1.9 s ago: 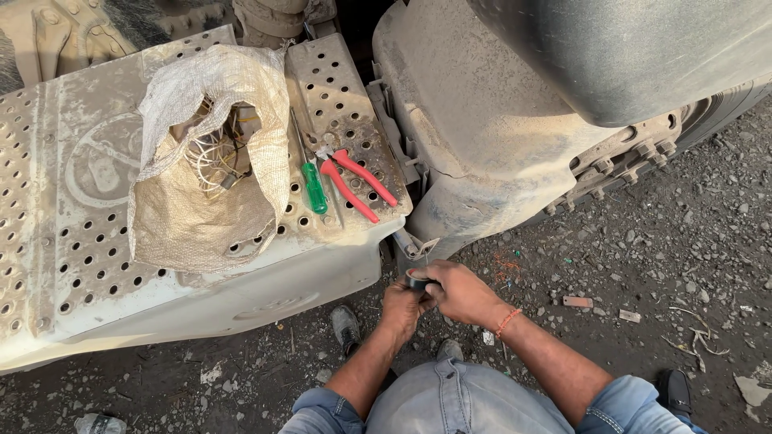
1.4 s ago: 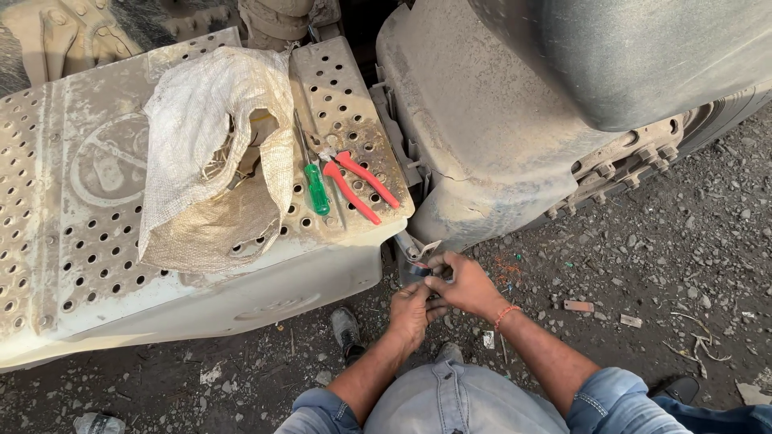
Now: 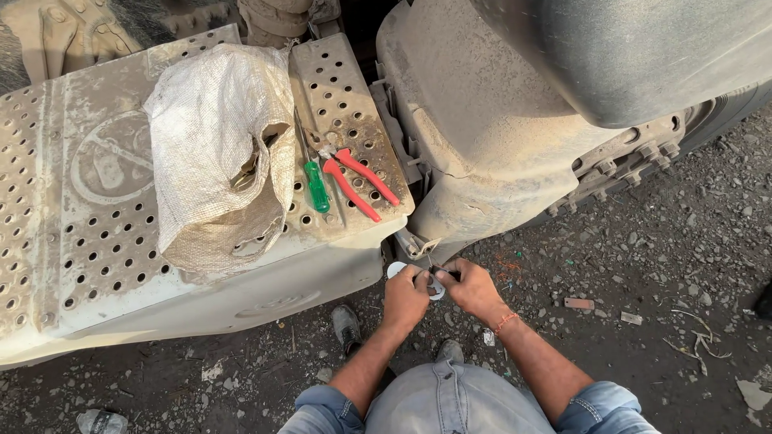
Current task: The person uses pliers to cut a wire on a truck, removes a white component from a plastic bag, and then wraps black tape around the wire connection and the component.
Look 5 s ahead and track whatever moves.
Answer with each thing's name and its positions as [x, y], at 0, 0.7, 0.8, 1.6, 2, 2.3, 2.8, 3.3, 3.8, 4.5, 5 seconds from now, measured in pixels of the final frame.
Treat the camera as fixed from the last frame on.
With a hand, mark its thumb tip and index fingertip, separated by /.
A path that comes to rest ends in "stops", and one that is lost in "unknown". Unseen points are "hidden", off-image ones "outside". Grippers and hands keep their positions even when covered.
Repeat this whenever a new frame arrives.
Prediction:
white oval marker light: [416, 280] [437, 293] [447, 295] [436, 297] [451, 297] [452, 296] [439, 294] [429, 296] [444, 299] [441, 296] [431, 293]
left hand: [427, 273]/[427, 277] [428, 271]/[439, 277] [422, 266]/[436, 277] [435, 274]/[437, 271] [445, 271]/[449, 281] [439, 266]/[447, 280] [428, 260]/[434, 277] [431, 266]/[429, 280] [437, 277]/[441, 283] [427, 262]/[434, 279] [426, 262]/[428, 278]
right hand: [439, 276]/[446, 275] [437, 270]/[432, 256] [441, 267]/[440, 256] [450, 273]/[447, 275] [441, 254]/[443, 257] [440, 251]/[442, 251] [441, 263]/[438, 258] [443, 267]/[451, 266] [442, 273]/[434, 262] [444, 261]/[442, 254] [464, 249]/[466, 249]

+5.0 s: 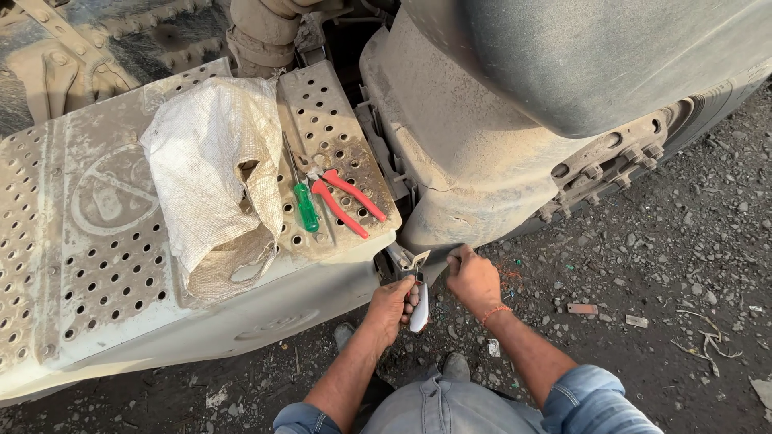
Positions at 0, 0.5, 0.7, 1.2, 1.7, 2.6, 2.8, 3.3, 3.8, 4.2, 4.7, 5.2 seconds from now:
roll of black electrical tape: hidden hidden hidden [405, 279] [422, 289] [420, 286] [418, 286] [416, 294] [407, 291] [400, 288] stops
white oval marker light: [419, 307] [411, 307] [404, 299] [431, 312] [421, 313] [414, 312] [425, 313] [418, 317] [414, 317] [421, 321] stops
left hand: [412, 277]/[414, 292] [410, 278]/[412, 293] [411, 284]/[408, 290] [415, 282]/[426, 295] [415, 289]/[418, 291] [409, 289]/[416, 288] [423, 299]/[425, 299] [407, 283]/[420, 299] [411, 294]/[412, 286] [412, 296]/[422, 307] [415, 299]/[415, 295] [413, 292]/[423, 303]
right hand: [447, 261]/[451, 261] [420, 283]/[428, 281] [422, 286]/[433, 287] [429, 276]/[422, 276] [424, 283]/[428, 286] [426, 270]/[427, 273] [422, 274]/[427, 275] [421, 284]/[420, 281] [425, 295]/[430, 294] [421, 279]/[422, 286] [423, 296]/[425, 288] [424, 277]/[426, 284]

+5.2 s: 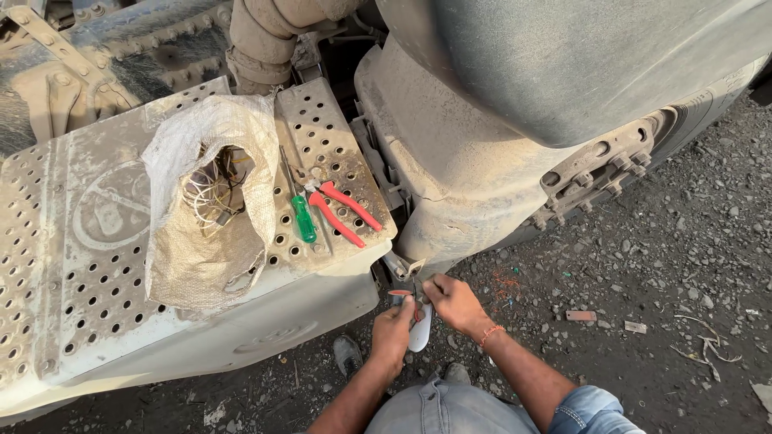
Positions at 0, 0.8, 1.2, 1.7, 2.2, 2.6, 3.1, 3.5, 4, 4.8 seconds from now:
roll of black electrical tape: [401, 297] [424, 295] [414, 300] [437, 350] [448, 325] [419, 308] hidden hidden hidden hidden
white oval marker light: [420, 328] [412, 321] [402, 322] [407, 323] [419, 310] [400, 320] [392, 320] [404, 330] [408, 327] [415, 322]
left hand: [412, 300]/[422, 312] [415, 289]/[418, 295] [412, 283]/[414, 295] [408, 299]/[406, 312] [410, 287]/[411, 299] [404, 287]/[404, 297] [397, 297]/[398, 294] [399, 302]/[396, 295] [397, 312]/[393, 307] [403, 317]/[405, 310]
right hand: [423, 286]/[425, 293] [419, 315]/[432, 299] [410, 312]/[422, 292] [432, 335]/[424, 343] [440, 310]/[435, 314] [414, 311]/[408, 301] [415, 311]/[415, 305] [421, 327]/[425, 324] [422, 316]/[421, 314] [415, 291]/[415, 287]

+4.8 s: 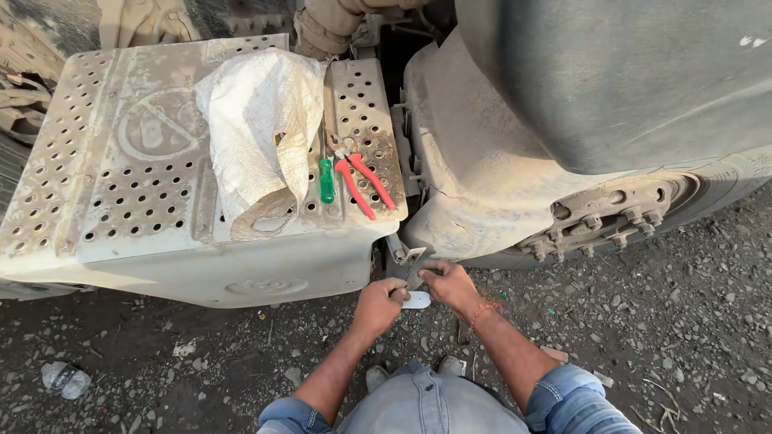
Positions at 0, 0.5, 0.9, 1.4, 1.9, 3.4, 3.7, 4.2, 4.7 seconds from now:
left hand: [404, 291]/[407, 287] [407, 289]/[406, 285] [409, 288]/[408, 286] [411, 280]/[416, 280] [412, 273]/[415, 276] stops

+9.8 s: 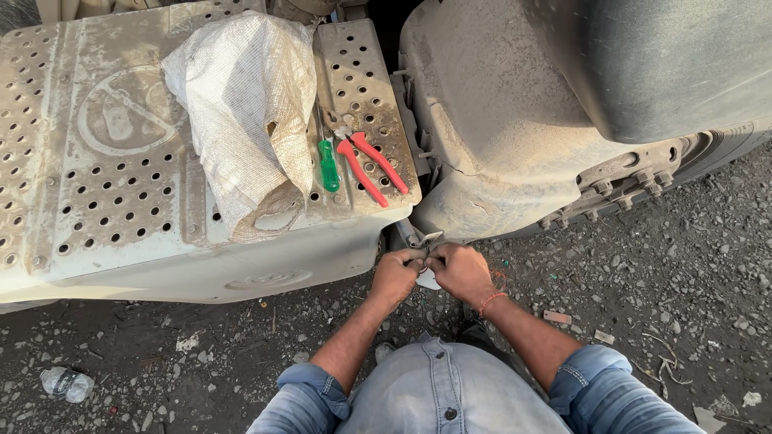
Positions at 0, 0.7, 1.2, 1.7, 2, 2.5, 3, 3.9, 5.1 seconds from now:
roll of black electrical tape: hidden [435, 262] [326, 168] [317, 171] stops
red-handled pliers: [357, 149] [357, 149] [360, 152] [364, 155] [460, 272] [477, 286] [472, 296] [478, 287] [475, 295]
right hand: [429, 262]/[433, 260] [427, 277]/[425, 247] [332, 193]/[328, 141] [372, 176]/[388, 160] [467, 308]/[463, 294] [502, 314]/[486, 288] [492, 328]/[485, 321] [502, 314]/[485, 288] [485, 328]/[474, 314]

